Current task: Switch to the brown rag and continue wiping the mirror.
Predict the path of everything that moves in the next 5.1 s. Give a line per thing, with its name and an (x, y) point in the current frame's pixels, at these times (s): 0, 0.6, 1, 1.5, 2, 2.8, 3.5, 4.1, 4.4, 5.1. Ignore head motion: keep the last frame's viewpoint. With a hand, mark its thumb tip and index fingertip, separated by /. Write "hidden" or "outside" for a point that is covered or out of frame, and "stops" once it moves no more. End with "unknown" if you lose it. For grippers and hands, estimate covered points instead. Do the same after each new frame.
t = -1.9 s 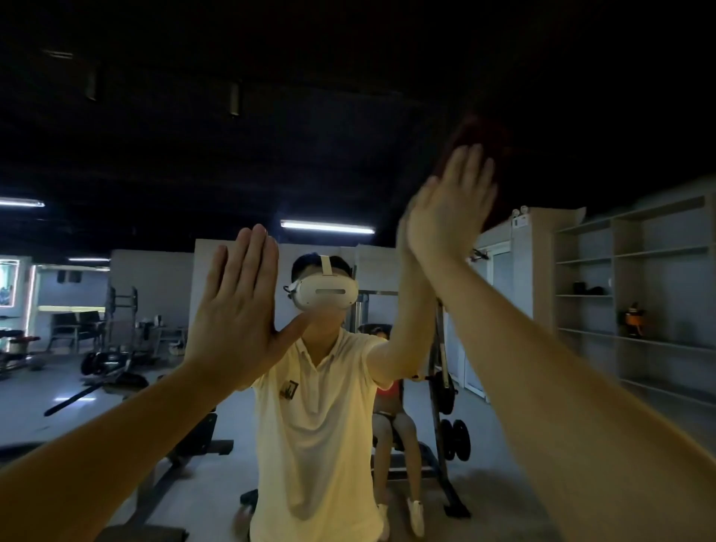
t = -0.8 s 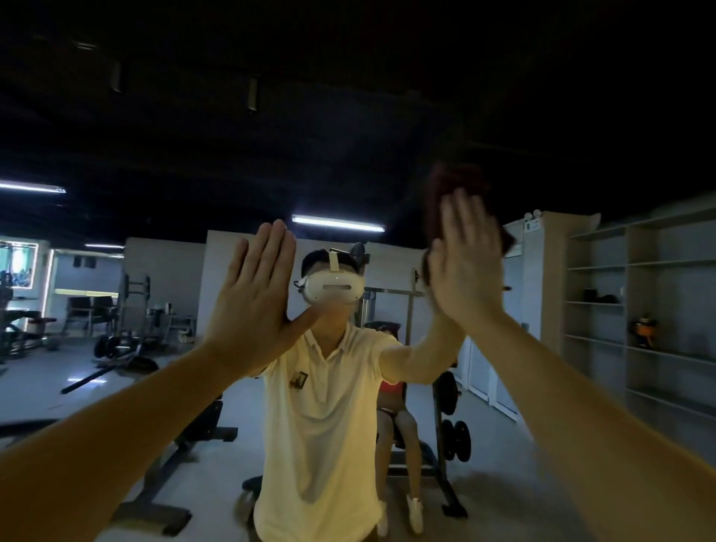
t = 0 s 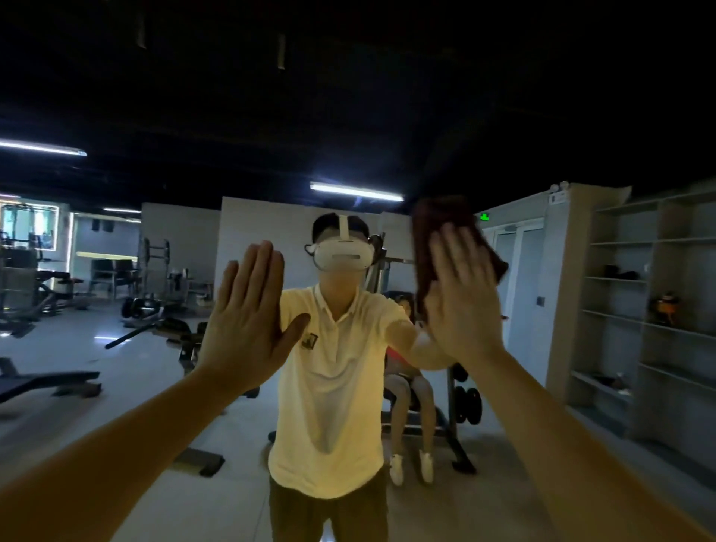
dark brown rag: (454, 253) (324, 308) (491, 327) (389, 316) (367, 349) (363, 373) (282, 390) (416, 377) (337, 422) (311, 466)
left hand: (305, 313)/(274, 254) (290, 320)/(274, 263) (342, 376)/(284, 301) (294, 383)/(269, 312) (252, 411)/(226, 330) (250, 412)/(227, 333) (260, 426)/(230, 349) (286, 432)/(254, 367) (288, 439)/(254, 374) (301, 511)/(268, 426)
right hand: (435, 283)/(443, 237) (304, 339)/(295, 300) (472, 351)/(478, 311) (359, 348)/(369, 304) (352, 384)/(353, 334) (357, 418)/(343, 367) (280, 429)/(263, 398) (383, 405)/(399, 370) (340, 462)/(323, 430) (293, 518)/(283, 475)

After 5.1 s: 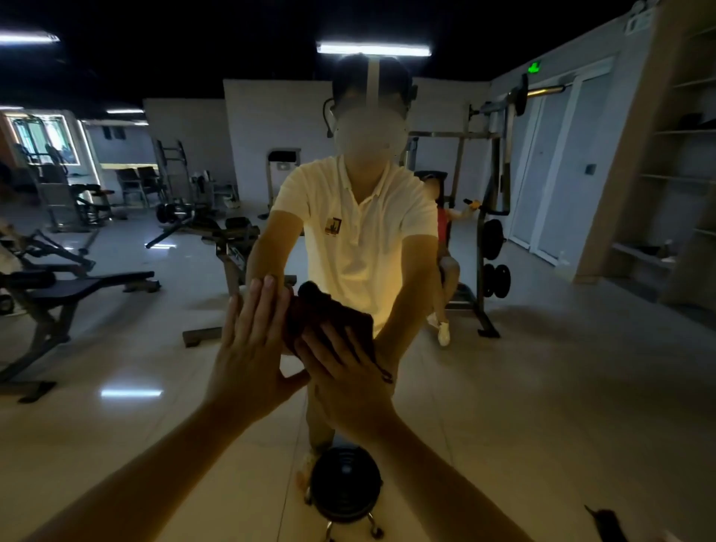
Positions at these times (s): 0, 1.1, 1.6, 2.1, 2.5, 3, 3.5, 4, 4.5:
dark brown rag: (329, 324) (447, 259) (306, 228) (224, 82) (196, 131) (390, 50) (220, 28) outside outside
left hand: (322, 360)/(279, 289) (307, 362)/(280, 287) (166, 245)/(117, 169) (162, 218)/(121, 133) (130, 167)/(64, 63) (128, 168)/(61, 59) (129, 173)/(50, 61) (102, 141)/(43, 55) (77, 89)/outside
right hand: (317, 366)/(301, 331) (419, 293)/(433, 251) (299, 268)/(284, 232) (193, 131)/(200, 61) (209, 190)/(166, 129) (356, 77)/(398, 26) (222, 104)/(191, 28) outside outside

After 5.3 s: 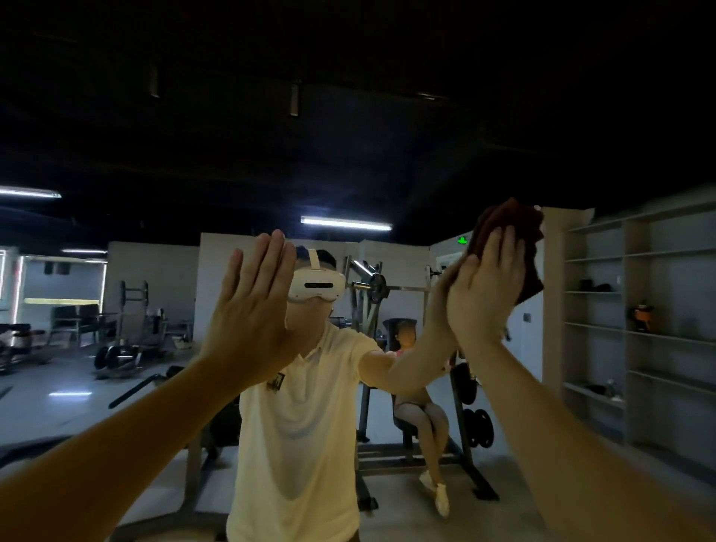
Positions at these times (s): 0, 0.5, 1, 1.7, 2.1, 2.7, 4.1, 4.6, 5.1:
dark brown rag: (505, 250) (405, 303) (347, 376) (365, 442) (483, 480) outside (349, 348) (240, 407) (325, 316)
left hand: (319, 312)/(284, 247) (296, 375)/(273, 312) (295, 395)/(275, 335) (288, 478)/(268, 415) (308, 513)/(270, 442) outside/(231, 504) (150, 493)/(114, 399) (145, 496)/(118, 407) (144, 502)/(115, 407)
right hand: (477, 256)/(499, 233) (394, 342)/(393, 297) (327, 418)/(323, 371) (340, 482)/(340, 441) (470, 513)/(479, 474) outside (326, 376)/(343, 335) (207, 460)/(215, 408) (306, 345)/(315, 301)

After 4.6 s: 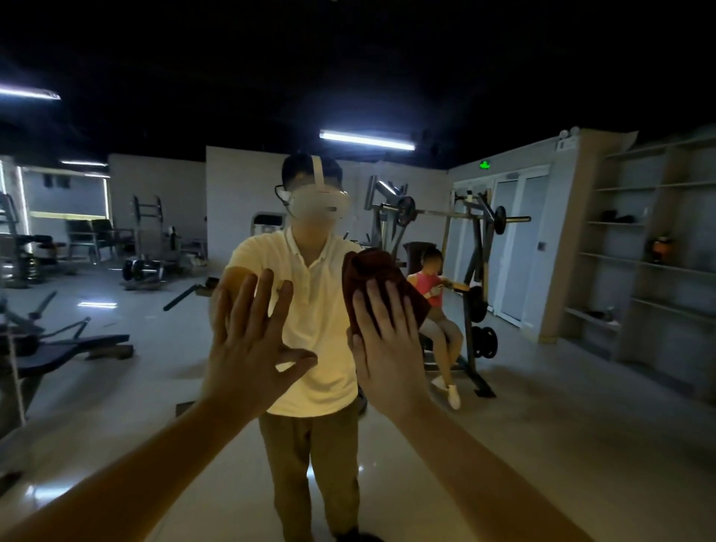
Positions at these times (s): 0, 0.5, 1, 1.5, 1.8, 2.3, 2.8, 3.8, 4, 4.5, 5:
dark brown rag: (383, 291) (458, 215) (372, 255) (341, 181) (497, 121) (368, 133) (304, 104) (444, 109) (323, 74) (427, 130) (248, 160)
left hand: (314, 353)/(280, 287) (316, 357)/(282, 286) (305, 281)/(287, 220) (298, 202)/(258, 131) (293, 203)/(258, 131) (290, 202)/(255, 130) (290, 207)/(254, 134) (288, 203)/(254, 134) (288, 206)/(255, 134) (215, 221)/(166, 151) (210, 226)/(166, 159)
right hand: (359, 330)/(361, 291) (436, 242)/(448, 201) (373, 275)/(357, 245) (317, 216)/(319, 173) (470, 142)/(490, 105) (363, 178)/(360, 112) (293, 127)/(293, 88) (443, 115)/(463, 89) (311, 86)/(329, 57) (430, 141)/(439, 113) (243, 176)/(243, 146)

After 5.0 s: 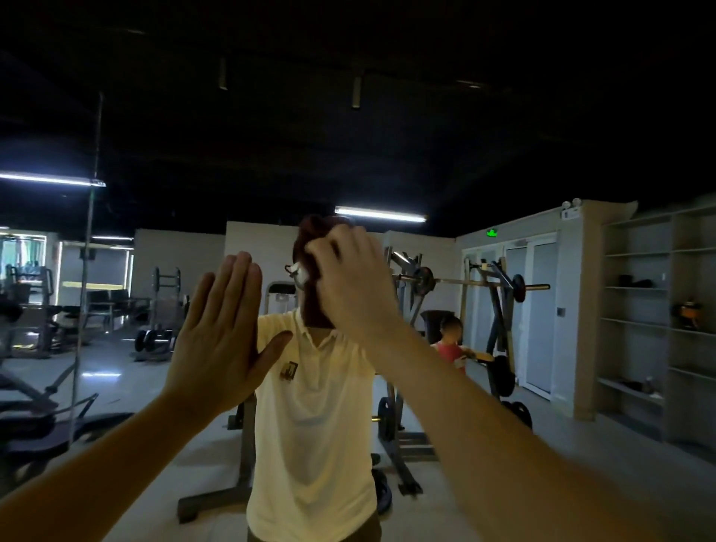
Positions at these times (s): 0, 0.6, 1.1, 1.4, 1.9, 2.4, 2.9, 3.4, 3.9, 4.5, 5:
dark brown rag: (324, 264) (328, 283) (479, 306) (338, 340) (491, 378) (312, 444) (342, 447) (467, 508) outside outside (273, 487)
left hand: (285, 329)/(248, 266) (283, 333)/(250, 265) (284, 398)/(244, 333) (285, 400)/(244, 333) (280, 400)/(243, 336) (271, 486)/(231, 408) (281, 501)/(230, 410) outside/(210, 472) outside/(204, 478) outside/(126, 445) outside/(131, 454)
right hand: (319, 278)/(320, 251) (307, 300)/(321, 279) (480, 323)/(490, 295) (330, 358)/(338, 334) (486, 401)/(501, 370) (302, 460)/(305, 443) (332, 469)/(340, 444) (455, 541)/(469, 505) outside outside (269, 526)/(268, 496)

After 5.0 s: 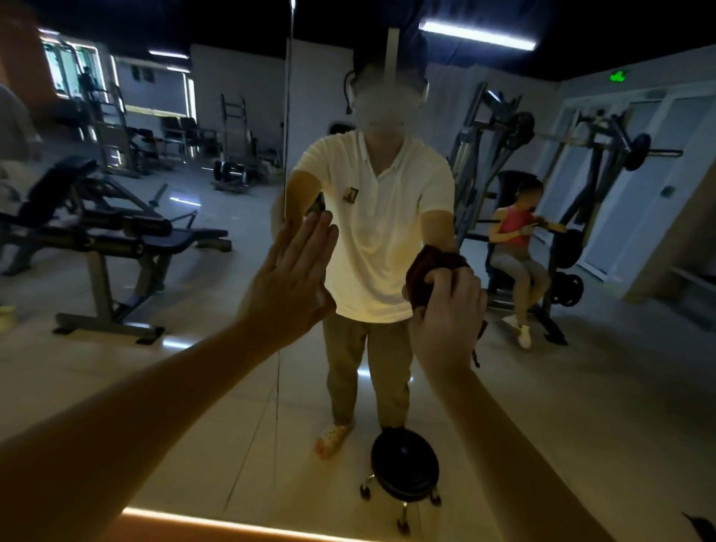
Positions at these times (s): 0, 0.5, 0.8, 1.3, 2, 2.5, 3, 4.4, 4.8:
dark brown rag: (437, 275) (378, 305) (438, 276) (384, 247) (354, 150) (408, 85) (383, 122) outside outside
left hand: (336, 296)/(328, 227) (343, 307)/(326, 228) (332, 310)/(324, 228) (292, 236)/(278, 165) (262, 191)/(236, 126) (260, 189)/(235, 119) outside outside outside
right hand: (431, 302)/(436, 280) (369, 337)/(369, 318) (432, 301)/(434, 280) (378, 266)/(374, 252) (342, 178)/(341, 155) (399, 125)/(400, 86) (381, 164)/(364, 121) (412, 6)/outside (426, 15)/outside

